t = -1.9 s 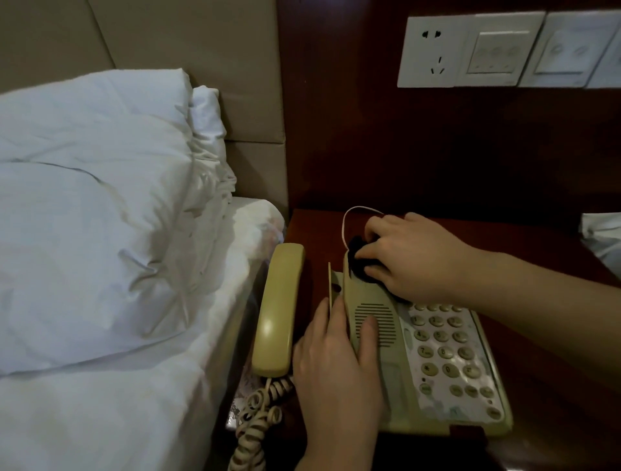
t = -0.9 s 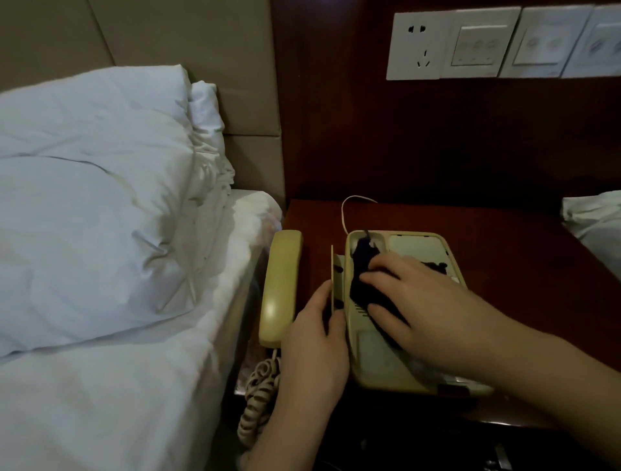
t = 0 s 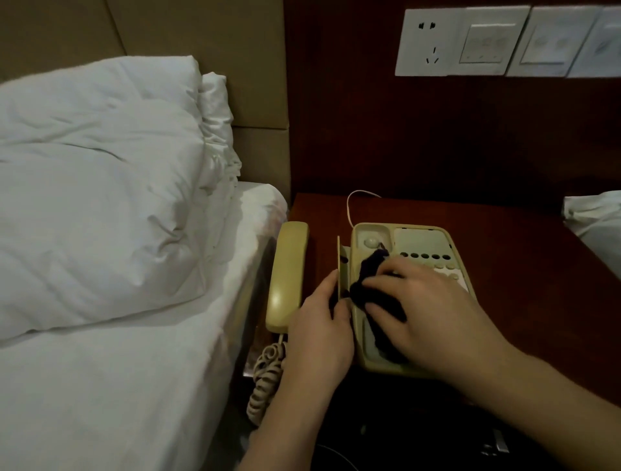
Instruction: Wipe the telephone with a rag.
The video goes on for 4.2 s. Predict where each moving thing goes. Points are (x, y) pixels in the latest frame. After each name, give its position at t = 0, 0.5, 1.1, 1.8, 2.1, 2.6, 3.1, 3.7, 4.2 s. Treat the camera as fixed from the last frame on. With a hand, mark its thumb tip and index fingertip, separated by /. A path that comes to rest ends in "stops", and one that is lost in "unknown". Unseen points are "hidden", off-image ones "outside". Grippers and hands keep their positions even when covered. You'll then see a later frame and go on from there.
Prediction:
beige telephone base with keypad: (408, 294) (408, 293) (412, 294) (417, 295) (419, 300) (421, 302) (418, 302) stops
black rag: (380, 301) (387, 339) (390, 352) (406, 357) (531, 314) (451, 247) (460, 252) (493, 308) (502, 324)
left hand: (345, 289)/(340, 256) (360, 283)/(346, 258) (354, 291)/(338, 259) (356, 290)/(346, 260) (385, 268)/(351, 239) (396, 267)/(367, 231) (391, 267)/(363, 235) stops
right hand: (361, 294)/(351, 265) (362, 352)/(351, 319) (369, 362)/(355, 340) (383, 365)/(368, 347) (522, 293)/(500, 268) (440, 244)/(417, 231) (446, 249)/(433, 233) (471, 290)/(483, 276) (474, 304)/(485, 290)

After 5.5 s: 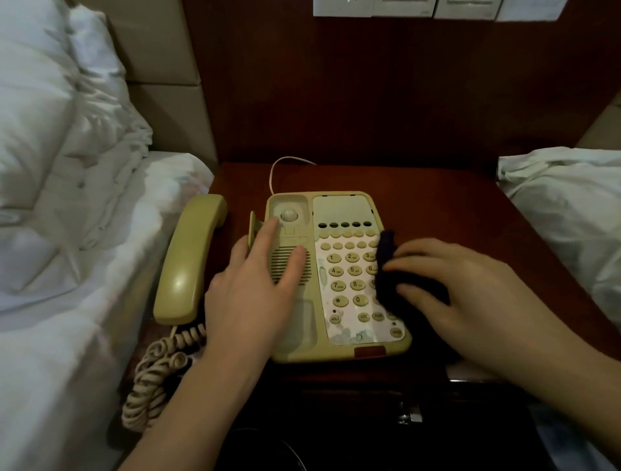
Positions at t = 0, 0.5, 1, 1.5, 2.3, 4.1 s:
black rag: (408, 291) (334, 332) (363, 321) (346, 317) (383, 322) (351, 234)
left hand: (301, 243)/(271, 208) (312, 258)/(273, 212) (312, 256)/(273, 211) (310, 257)/(272, 212) (312, 257)/(271, 211) (300, 249)/(269, 206)
right hand: (392, 282)/(368, 256) (361, 393)/(329, 351) (380, 380)/(353, 338) (352, 363)/(331, 318) (404, 377)/(367, 335) (339, 208)/(328, 180)

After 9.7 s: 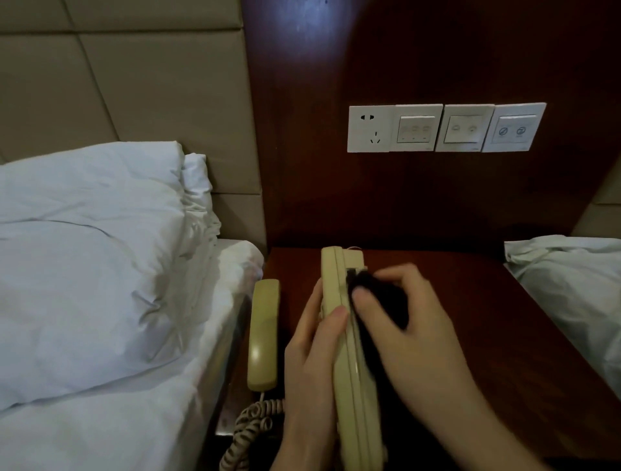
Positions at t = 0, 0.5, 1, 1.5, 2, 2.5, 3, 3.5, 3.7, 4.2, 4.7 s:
beige telephone base with keypad: hidden hidden (338, 370) (383, 377) (376, 392) (383, 406) (383, 413) (401, 404) (406, 403) (409, 407) (402, 406)
black rag: (384, 311) (359, 363) (407, 365) (443, 332) (408, 357) (372, 327) (385, 335) (438, 360) (425, 342) (436, 335) (441, 379)
right hand: (349, 287)/(359, 279) (320, 359)/(334, 329) (389, 342)/(385, 318) (436, 318)/(439, 288) (387, 345)/(380, 313) (357, 309)/(351, 292) (363, 317)/(356, 301) (416, 336)/(409, 316) (409, 319)/(405, 303) (421, 307)/(420, 289) (421, 386)/(412, 334)

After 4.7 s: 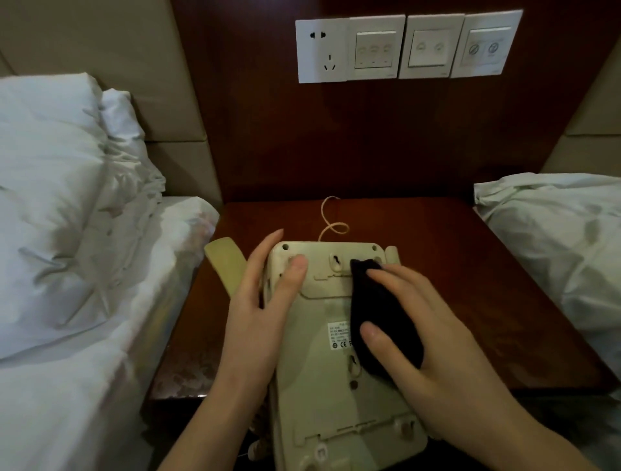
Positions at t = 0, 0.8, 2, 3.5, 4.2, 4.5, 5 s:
beige telephone base with keypad: (342, 352) (349, 338) (328, 342) (312, 316) (328, 323) (310, 311) (288, 292)
black rag: (383, 319) (401, 318) (355, 325) (383, 329) (391, 266) (383, 267) (393, 298)
left hand: (299, 258)/(291, 224) (338, 278)/(320, 258) (314, 273)/(311, 256) (287, 264)/(278, 241) (300, 271)/(287, 242) (256, 263)/(266, 245) (235, 252)/(246, 238)
right hand: (360, 328)/(354, 273) (390, 308)/(389, 270) (329, 304)/(330, 288) (361, 312)/(367, 303) (383, 250)/(380, 233) (375, 255)/(370, 245) (381, 281)/(376, 270)

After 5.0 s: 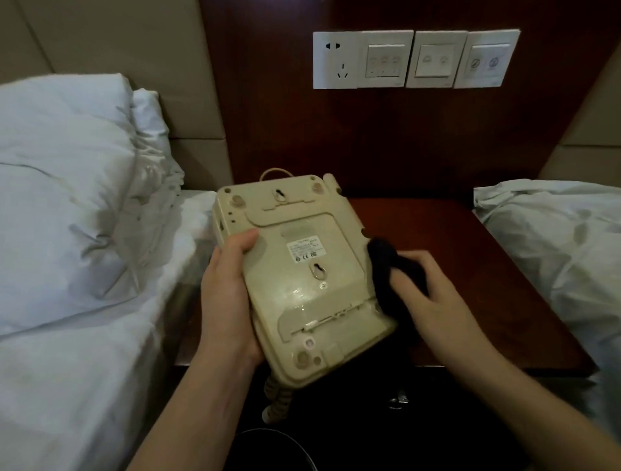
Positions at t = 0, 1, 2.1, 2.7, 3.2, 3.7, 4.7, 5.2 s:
beige telephone base with keypad: (303, 272) (299, 273) (326, 293) (320, 250) (398, 266) (386, 290) (366, 291) (373, 290)
beige telephone handset: (263, 245) (263, 245) (263, 245) (263, 245) (263, 245) (263, 245) (320, 256) (347, 280)
black rag: (396, 280) (385, 295) (383, 223) (373, 277) (441, 278) (441, 288) (440, 301) (438, 300)
left hand: (262, 233)/(266, 225) (271, 236)/(265, 223) (284, 245)/(291, 238) (345, 208)/(298, 159) (379, 189)/(409, 184) (350, 296)/(326, 249) (335, 257)/(306, 229) (340, 263)/(332, 235)
right hand: (386, 265)/(381, 255) (378, 290)/(378, 285) (373, 203)/(373, 202) (303, 311)/(331, 222) (384, 255)/(386, 254) (423, 289)/(423, 296) (410, 292)/(425, 294) (409, 292)/(423, 295)

